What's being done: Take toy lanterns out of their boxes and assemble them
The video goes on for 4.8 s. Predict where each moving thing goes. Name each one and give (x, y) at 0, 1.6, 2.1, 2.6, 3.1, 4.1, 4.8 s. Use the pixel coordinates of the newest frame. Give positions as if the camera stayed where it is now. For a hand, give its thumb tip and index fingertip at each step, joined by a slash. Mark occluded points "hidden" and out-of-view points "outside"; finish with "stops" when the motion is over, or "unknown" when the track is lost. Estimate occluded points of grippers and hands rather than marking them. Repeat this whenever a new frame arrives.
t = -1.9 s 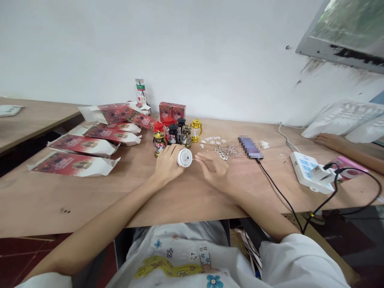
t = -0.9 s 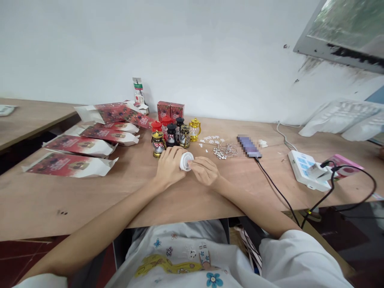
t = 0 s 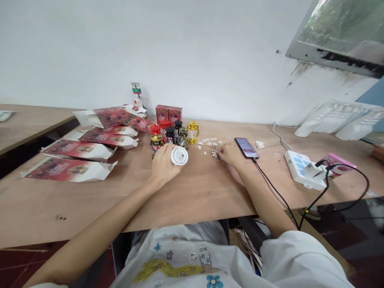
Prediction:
right hand: (220, 152)/(221, 154) (236, 142)/(234, 142) (231, 138)/(231, 139) (230, 141)/(230, 141) (232, 140)/(231, 141) (232, 141)/(230, 141) (227, 139)/(228, 141)

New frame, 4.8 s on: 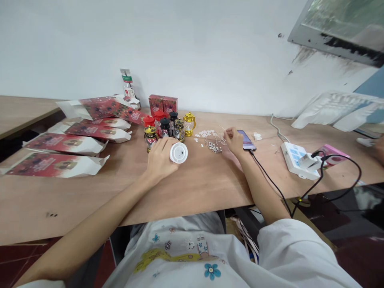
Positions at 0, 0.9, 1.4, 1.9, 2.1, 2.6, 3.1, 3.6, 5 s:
right hand: (224, 132)/(225, 133) (231, 131)/(232, 132) (233, 133)/(233, 134) unknown

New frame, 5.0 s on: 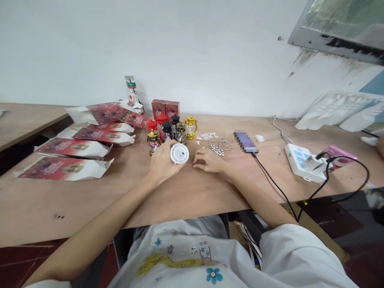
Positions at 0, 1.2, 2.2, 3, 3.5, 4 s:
white toy lantern: (179, 154) (180, 143) (182, 152) (182, 152) (185, 152) (185, 152)
left hand: (184, 157)/(178, 146) (170, 145)/(173, 144) (173, 145)/(174, 148) (174, 146)/(177, 149) (176, 148)/(174, 148) (181, 157)/(174, 148)
right hand: (194, 165)/(195, 164) (189, 168)/(188, 153) (195, 159)/(200, 137) (195, 162)/(195, 145) (197, 161)/(198, 149) (199, 158)/(198, 146)

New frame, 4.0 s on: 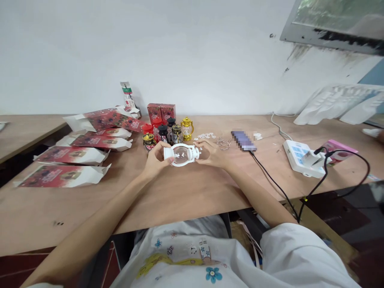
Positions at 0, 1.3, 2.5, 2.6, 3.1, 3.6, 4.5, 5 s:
white toy lantern: (181, 154) (181, 156) (181, 156) (182, 156) (189, 150) (190, 151) hidden hidden
red cardboard lantern box: (63, 176) (63, 176) (116, 143) (135, 132) (160, 141) (163, 145) (166, 160) (161, 162)
left hand: (177, 159)/(170, 150) (167, 170)/(165, 153) (147, 157)/(110, 127) (157, 146)/(124, 122) (164, 138)/(149, 122) (169, 142)/(154, 123) (183, 183)/(183, 162) (177, 179)/(166, 178)
right hand: (195, 159)/(194, 147) (183, 166)/(185, 143) (181, 164)/(184, 145) (182, 164)/(185, 144) (188, 157)/(194, 140) (193, 153)/(197, 138) (189, 183)/(185, 176) (188, 173)/(187, 168)

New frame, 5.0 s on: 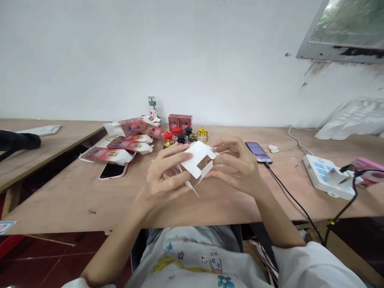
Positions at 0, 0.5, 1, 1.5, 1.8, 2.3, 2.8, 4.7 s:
red cardboard lantern box: (193, 162) (194, 171) (194, 174) (186, 174) (188, 177) (180, 158) (206, 138) (191, 147)
left hand: (197, 182)/(191, 178) (198, 197)/(182, 188) (203, 185)/(203, 156) (200, 181)/(195, 166) (205, 182)/(204, 165) (213, 203)/(212, 186) (205, 177)/(216, 173) (196, 162)/(193, 146)
right hand: (208, 176)/(208, 172) (213, 176)/(212, 177) (223, 174)/(214, 172) (207, 170)/(206, 168) (203, 176)/(208, 163) (213, 178)/(190, 149) (217, 154)/(217, 127) (193, 173)/(208, 130)

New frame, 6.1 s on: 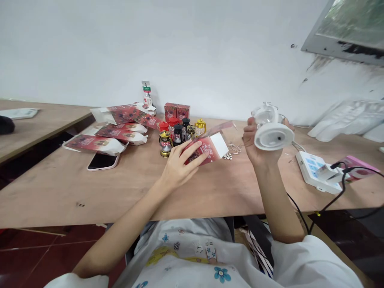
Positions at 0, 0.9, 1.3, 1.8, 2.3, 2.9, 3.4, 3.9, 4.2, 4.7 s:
white toy lantern: hidden (249, 133) (237, 127) (209, 140) hidden hidden hidden hidden hidden hidden
red cardboard lantern box: (206, 150) (204, 148) (199, 149) (199, 157) (200, 159) (200, 162) (195, 162) (210, 134) (211, 89) (194, 114)
left hand: (197, 163)/(208, 154) (197, 164)/(205, 154) (199, 166)/(200, 140) (202, 174)/(191, 138) (202, 175)/(191, 142) (199, 176)/(207, 152) (198, 171)/(190, 141) (192, 188)/(196, 167) (189, 199)/(195, 172) (191, 199)/(195, 172)

